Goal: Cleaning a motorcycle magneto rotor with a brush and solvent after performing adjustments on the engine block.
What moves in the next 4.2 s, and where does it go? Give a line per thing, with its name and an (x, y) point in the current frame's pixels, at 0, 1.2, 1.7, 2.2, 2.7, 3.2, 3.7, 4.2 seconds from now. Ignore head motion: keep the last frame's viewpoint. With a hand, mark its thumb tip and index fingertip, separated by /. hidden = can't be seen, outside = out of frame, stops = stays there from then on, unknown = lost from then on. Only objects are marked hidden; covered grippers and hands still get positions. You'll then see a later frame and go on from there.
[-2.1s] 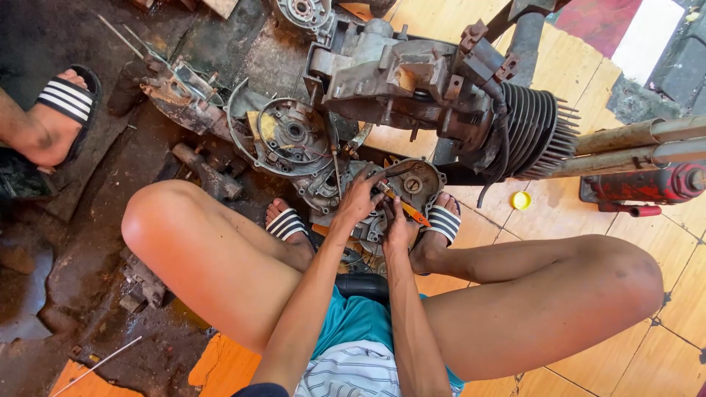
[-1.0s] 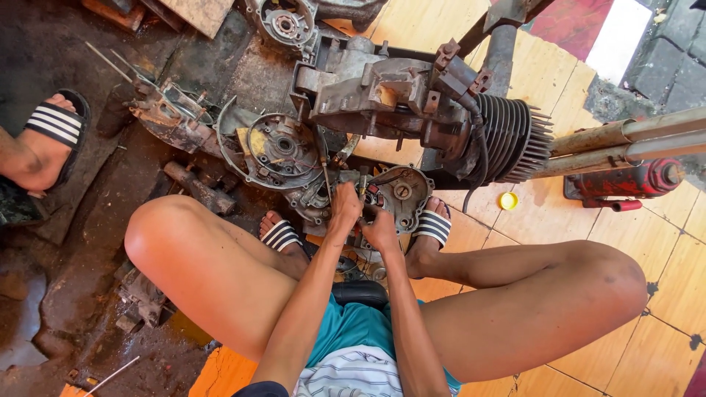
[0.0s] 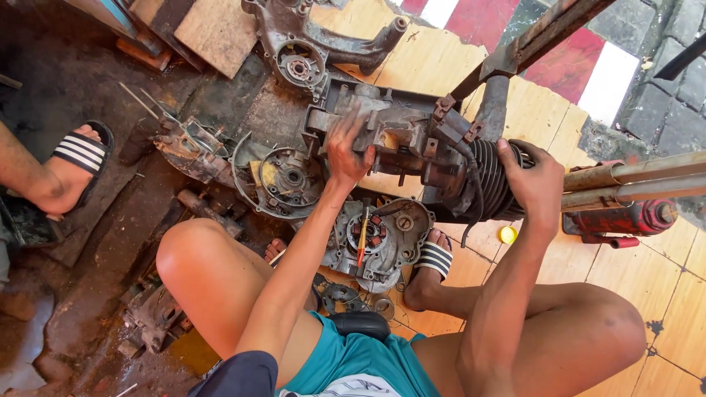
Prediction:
round finned metal cylinder head: (521, 180) (527, 182) (520, 181) (513, 182) (500, 183) stops
left hand: (378, 149)/(371, 111) (362, 129)/(368, 115) (439, 149)/(436, 116) (519, 176)/(513, 152) (535, 175)/(511, 148) (539, 181)/(513, 147) (541, 181)/(523, 148) (548, 175)/(521, 146)
right hand: (496, 142)/(508, 146) (525, 163)/(537, 161) (525, 162)/(536, 162) (524, 163)/(534, 161) (525, 186)/(533, 181) (506, 190)/(508, 188) (505, 198)/(504, 198) (512, 185)/(509, 192)

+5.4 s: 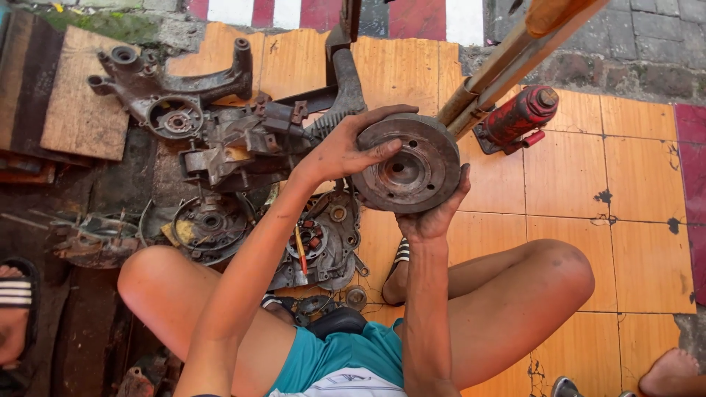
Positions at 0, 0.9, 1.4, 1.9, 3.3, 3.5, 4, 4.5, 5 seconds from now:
paintbrush with yellow and orange handle: (300, 247) hidden hidden hidden (255, 255) (251, 245) (234, 203) (258, 203) (247, 198)
round finned metal cylinder head: (406, 163) (276, 234) (257, 237) (253, 234) (254, 220) (257, 216) (233, 153) (244, 167) (249, 167)
left hand: (402, 142)/(418, 108) (264, 250)/(246, 230) (222, 265)/(227, 248) (221, 261)/(226, 244) (227, 236)/(235, 229) (227, 234)/(234, 228) (196, 175)/(204, 162) (213, 188)/(219, 181) (217, 189)/(224, 180)
right hand: (474, 170)/(428, 147) (305, 213)/(292, 207) (287, 225)/(278, 215) (313, 255)/(306, 241) (221, 271)/(226, 268) (207, 263)/(208, 262) (189, 214)/(198, 214) (207, 206)/(209, 208) (209, 203)/(214, 205)

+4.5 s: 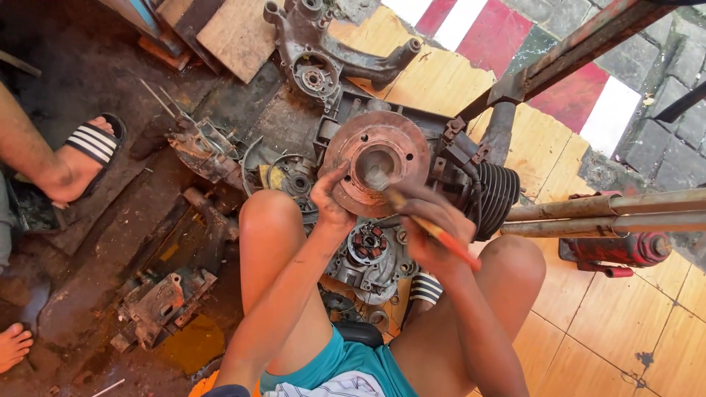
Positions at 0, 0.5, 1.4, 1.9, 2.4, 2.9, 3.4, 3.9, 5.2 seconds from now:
paintbrush with yellow and orange handle: (431, 228) (420, 217) (407, 240) (426, 213) (419, 229) (406, 229) (439, 226) (420, 229) (437, 235)
round finned metal cylinder head: (376, 164) (375, 164) (380, 173) (386, 175) (391, 180) (392, 180) (372, 168) (345, 153) (364, 170)
left hand: (340, 167)/(347, 163) (338, 168)/(346, 162) (344, 186)/(360, 176) (339, 151)/(357, 148) (344, 158)/(358, 156) (352, 167)/(361, 163) (335, 154)/(352, 154) (330, 154)/(346, 156) (336, 158)/(351, 164)
right hand: (399, 211)/(394, 211) (401, 209)/(395, 209) (389, 231)/(380, 233) (409, 214)/(405, 209) (396, 230)/(395, 229) (388, 231)/(383, 231) (423, 232)/(420, 228) (399, 231)/(394, 227) (410, 236)/(417, 234)

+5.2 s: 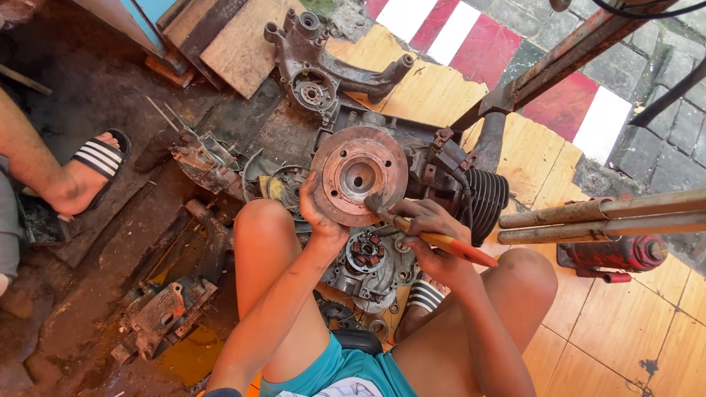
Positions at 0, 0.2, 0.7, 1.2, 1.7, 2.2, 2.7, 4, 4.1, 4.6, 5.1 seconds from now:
paintbrush with yellow and orange handle: (428, 235) (463, 216) (427, 251) (428, 251) (435, 240) (435, 236) (411, 244) (401, 256) (407, 247) (401, 258) (403, 257)
round finned metal cylinder head: (360, 176) (366, 183) (381, 195) (384, 197) (381, 192) (387, 200) (392, 201) (366, 183) (362, 181) (343, 166) (348, 170)
left hand: (332, 166)/(347, 171) (334, 169)/(349, 174) (340, 176)/(354, 182) (345, 190)/(357, 175) (334, 187)/(346, 182) (354, 190)/(370, 189) (343, 191)/(362, 194) (335, 167)/(349, 167) (334, 166)/(348, 166) (323, 160)/(337, 162) (324, 161)/(338, 166)
right hand: (402, 236)/(409, 235) (434, 206)/(437, 216) (391, 242)/(387, 233) (398, 235)/(397, 228) (404, 231)/(400, 229) (413, 218)/(411, 219) (385, 234)/(380, 237) (374, 250)/(369, 248) (389, 243)/(384, 238) (377, 252)/(369, 251) (374, 246)/(370, 241)

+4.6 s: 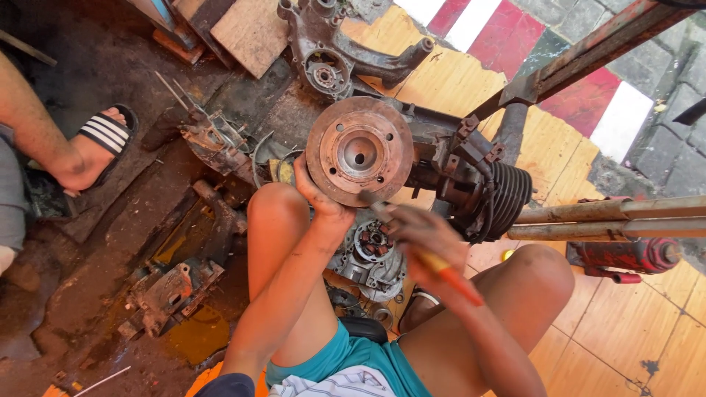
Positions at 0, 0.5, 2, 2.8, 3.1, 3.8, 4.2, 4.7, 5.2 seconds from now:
paintbrush with yellow and orange handle: (422, 250) (425, 250) (427, 257) (500, 226) (513, 214) (462, 203) (486, 224) (488, 167) (523, 199)
round finned metal cylinder head: (360, 152) (364, 156) (400, 185) (405, 191) (400, 188) (405, 183) (444, 211) (461, 218) (409, 186)
left hand: (340, 145)/(354, 148) (340, 146)/(355, 151) (359, 160)/(370, 166) (355, 165)/(376, 165) (357, 165)/(380, 161) (371, 188)/(388, 152) (411, 241)/(413, 179) (426, 241)/(434, 197) (390, 165)/(399, 163)
right hand: (397, 243)/(389, 242) (395, 237)/(390, 232) (395, 239)/(391, 235) (478, 217)/(472, 209) (508, 213)/(494, 198) (470, 192)/(464, 159) (494, 196)/(488, 161) (510, 194)/(509, 144) (538, 211)/(522, 164)

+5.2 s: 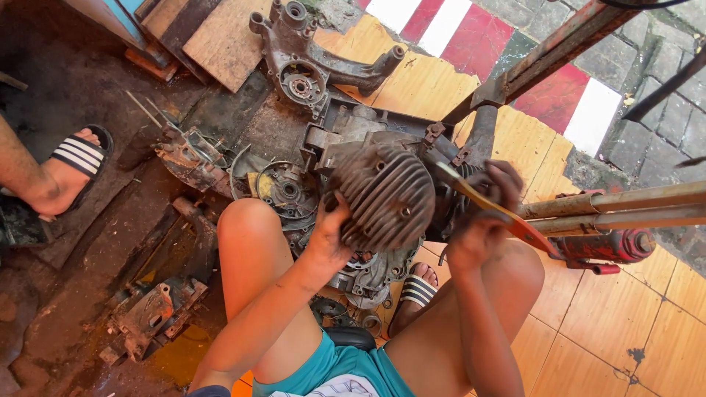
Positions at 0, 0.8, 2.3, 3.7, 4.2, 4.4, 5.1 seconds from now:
paintbrush with yellow and orange handle: (490, 205) (434, 233) (374, 255) (365, 270) (368, 261) (374, 262) (360, 271)
round finned metal cylinder head: (382, 196) (374, 183) (370, 175) stops
left hand: (361, 177)/(372, 174) (355, 185)/(357, 172) (341, 177)/(348, 166) (348, 174)/(349, 168) (347, 177)/(346, 168) (346, 179)/(347, 171) (346, 181)/(346, 178)
right hand: (503, 217)/(488, 171) (409, 232)/(413, 218) (361, 250)/(360, 243) (338, 269)/(339, 253) (348, 255)/(345, 246) (352, 254)/(349, 248) (341, 260)/(340, 257)

